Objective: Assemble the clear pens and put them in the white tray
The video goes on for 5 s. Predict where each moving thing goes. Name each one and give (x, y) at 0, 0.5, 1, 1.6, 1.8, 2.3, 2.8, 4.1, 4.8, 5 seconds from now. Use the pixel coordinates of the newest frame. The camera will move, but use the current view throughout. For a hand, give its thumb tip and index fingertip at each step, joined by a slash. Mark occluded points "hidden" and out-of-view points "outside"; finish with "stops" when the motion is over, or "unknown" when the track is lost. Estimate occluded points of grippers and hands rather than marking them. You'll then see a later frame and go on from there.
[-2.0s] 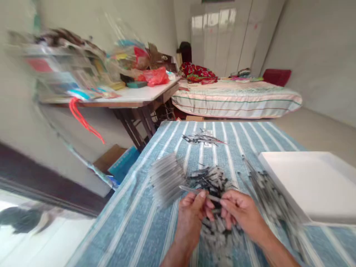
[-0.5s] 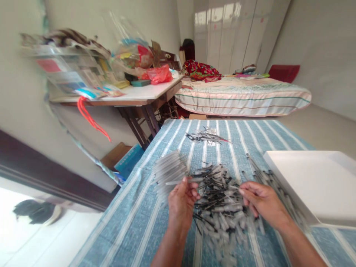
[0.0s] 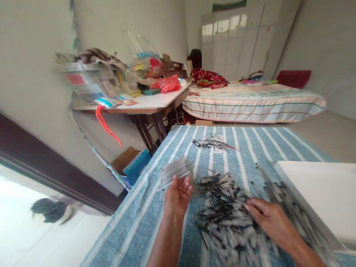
clear pen barrel: hidden hidden hidden (220, 214) (213, 212) (156, 179) (209, 235) (223, 233) (213, 207) (211, 205)
left hand: (179, 176)/(184, 178) (187, 178)/(189, 176) (210, 189)/(212, 190) (215, 195)/(220, 195) (204, 188)/(210, 187) (160, 170)/(163, 172) (225, 213)/(232, 223) (225, 215)/(237, 224) (218, 204)/(222, 205) (216, 203)/(220, 204)
right hand: (246, 206)/(248, 215) (244, 200)/(247, 209) (264, 194)/(263, 197) (222, 225)/(228, 241) (218, 228)/(218, 248) (203, 259)/outside (234, 202)/(241, 221) (241, 208)/(247, 228) (237, 213)/(238, 223) (235, 211)/(235, 218)

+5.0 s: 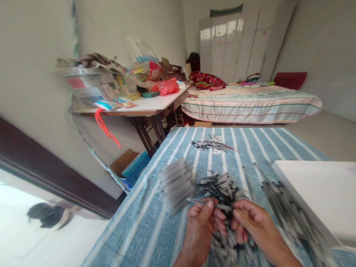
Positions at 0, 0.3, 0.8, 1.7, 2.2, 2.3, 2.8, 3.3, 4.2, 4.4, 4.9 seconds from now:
clear pen barrel: (209, 204) (210, 203) (211, 201) (187, 191) (176, 179) (175, 178) hidden hidden hidden hidden hidden
clear pen barrel: hidden hidden hidden hidden hidden hidden hidden hidden (168, 166) (211, 208) (220, 233)
thin pen refill: hidden hidden hidden hidden hidden hidden hidden hidden hidden (236, 208) (228, 201)
left hand: (214, 202)/(218, 203) (216, 200)/(218, 201) (217, 200)/(220, 201) (193, 188)/(196, 189) (173, 176)/(179, 173) (172, 176)/(179, 172) (185, 180)/(189, 178) (207, 191)/(207, 190) (173, 159)/(176, 162) (221, 197)/(221, 203) (234, 224)/(235, 236)
right hand: (232, 210)/(233, 216) (232, 212)/(232, 211) (234, 205)/(233, 214) (247, 205)/(248, 211) (249, 207)/(250, 213) (249, 206)/(250, 212) (249, 203)/(251, 210) (256, 191)/(256, 194) (236, 237)/(245, 257) (240, 209)/(246, 214) (235, 209)/(241, 223)

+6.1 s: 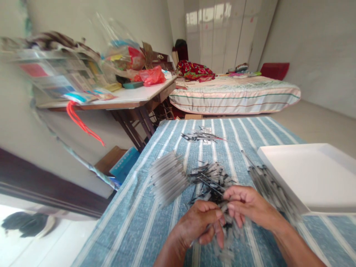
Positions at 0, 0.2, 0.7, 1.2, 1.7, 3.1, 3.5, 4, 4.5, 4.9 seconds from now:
clear pen barrel: hidden hidden hidden hidden hidden (213, 189) (200, 190) (203, 214) (210, 219) (211, 219)
thin pen refill: (216, 190) (216, 189) (218, 190) (227, 189) hidden hidden hidden hidden hidden hidden
right hand: (225, 204)/(226, 205) (226, 201)/(230, 207) (227, 201)/(227, 201) (235, 190)/(239, 198) (238, 183)/(241, 188) (218, 204)/(221, 215) (205, 213)/(209, 233) (227, 186)/(234, 201) (226, 198)/(225, 202) (226, 198)/(227, 201)

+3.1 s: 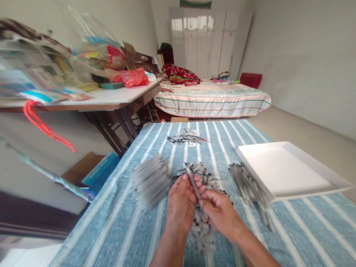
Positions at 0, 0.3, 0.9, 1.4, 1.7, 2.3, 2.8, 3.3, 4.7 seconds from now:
clear pen barrel: (195, 189) (183, 191) (186, 214) (193, 218) (194, 218) (194, 217) (193, 216) (197, 218) (155, 167)
left hand: (188, 175)/(193, 175) (178, 174)/(182, 176) (199, 197)/(201, 207) (205, 203)/(207, 215) (208, 204)/(208, 215) (208, 203)/(209, 214) (205, 201)/(208, 213) (210, 207)/(212, 218) (160, 168)/(158, 170)
right hand: (200, 203)/(203, 213) (188, 213)/(191, 232) (208, 185)/(215, 198) (207, 196)/(207, 200) (208, 196)/(209, 199) (208, 194)/(212, 202) (211, 192)/(212, 193) (208, 196)/(214, 204) (238, 180)/(237, 182)

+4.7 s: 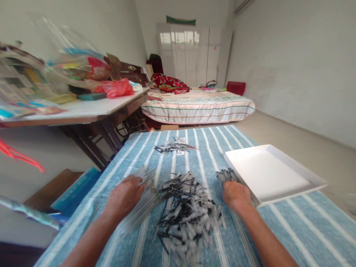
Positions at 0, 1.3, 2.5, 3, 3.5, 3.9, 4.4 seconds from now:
clear pen barrel: hidden (132, 208) (173, 251) (175, 252) (177, 252) (177, 254) (178, 250)
left hand: (144, 184)/(142, 186) (129, 187)/(136, 191) (191, 217)/(196, 236) (193, 218)/(198, 236) (195, 220)/(198, 238) (194, 223)/(199, 240) (195, 220)/(199, 238)
right hand: (227, 189)/(227, 191) (191, 227)/(196, 240) (194, 215)/(195, 220) (194, 213)/(199, 222) (197, 218)/(198, 220) (199, 217)/(202, 219) (197, 215)/(201, 221)

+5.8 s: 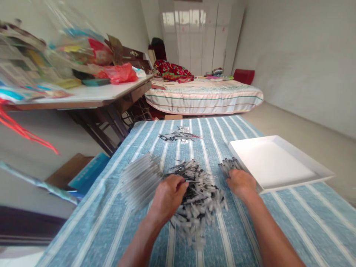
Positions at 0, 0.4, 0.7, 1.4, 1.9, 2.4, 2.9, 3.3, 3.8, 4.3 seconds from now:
clear pen barrel: hidden (195, 193) (182, 197) (168, 213) (176, 227) (176, 225) (177, 225) (178, 226) (179, 225) (172, 220)
left hand: (186, 183)/(185, 189) (192, 179)/(197, 180) (173, 174)/(177, 175) (181, 190)/(184, 200) (196, 202)/(198, 216) (194, 199)/(197, 215) (195, 200)/(198, 216) (196, 201)/(199, 217) (197, 201)/(200, 216) (189, 208)/(183, 221)
right hand: (230, 178)/(232, 180) (199, 196)/(203, 202) (183, 204)/(190, 220) (197, 185)/(205, 193) (195, 196)/(199, 205) (195, 197)/(198, 201) (196, 198)/(198, 199) (197, 197)/(200, 202) (196, 197)/(201, 206) (209, 181)/(213, 189)

